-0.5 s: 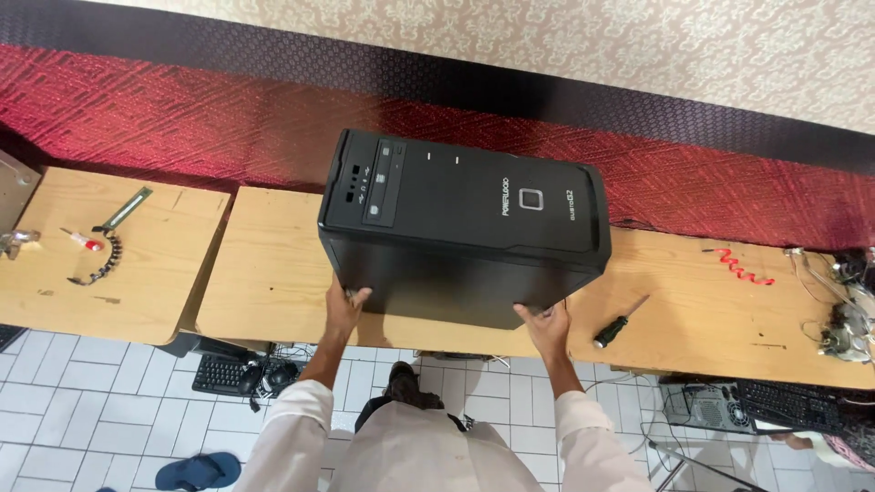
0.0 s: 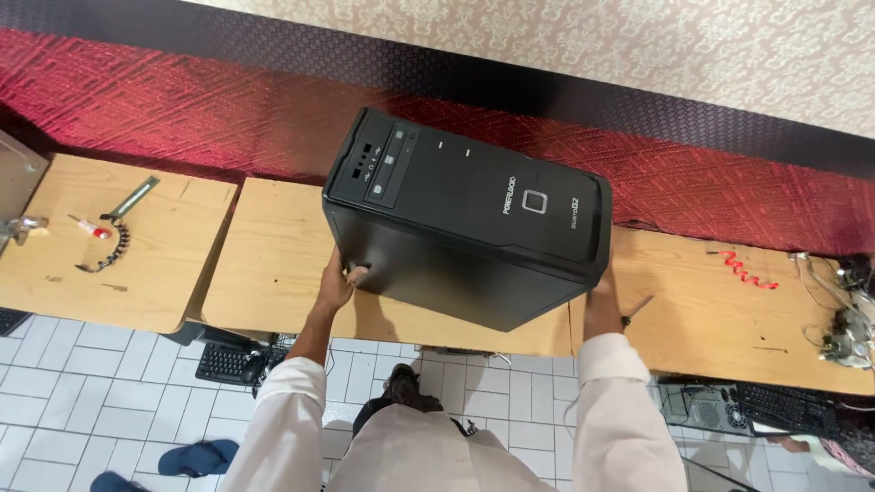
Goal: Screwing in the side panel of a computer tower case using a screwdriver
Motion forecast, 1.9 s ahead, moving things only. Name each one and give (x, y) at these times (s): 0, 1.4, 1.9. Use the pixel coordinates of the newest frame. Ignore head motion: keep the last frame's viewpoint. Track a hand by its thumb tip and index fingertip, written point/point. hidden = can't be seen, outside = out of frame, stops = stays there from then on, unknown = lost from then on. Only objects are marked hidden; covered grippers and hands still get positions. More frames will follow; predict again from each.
black computer tower case: (465, 219) (492, 246) (496, 246)
left hand: (367, 264)/(349, 233) (438, 162)/(452, 163) (457, 115)/(460, 104)
right hand: (592, 224)/(591, 199) (566, 346)/(544, 350) (554, 182)/(555, 164)

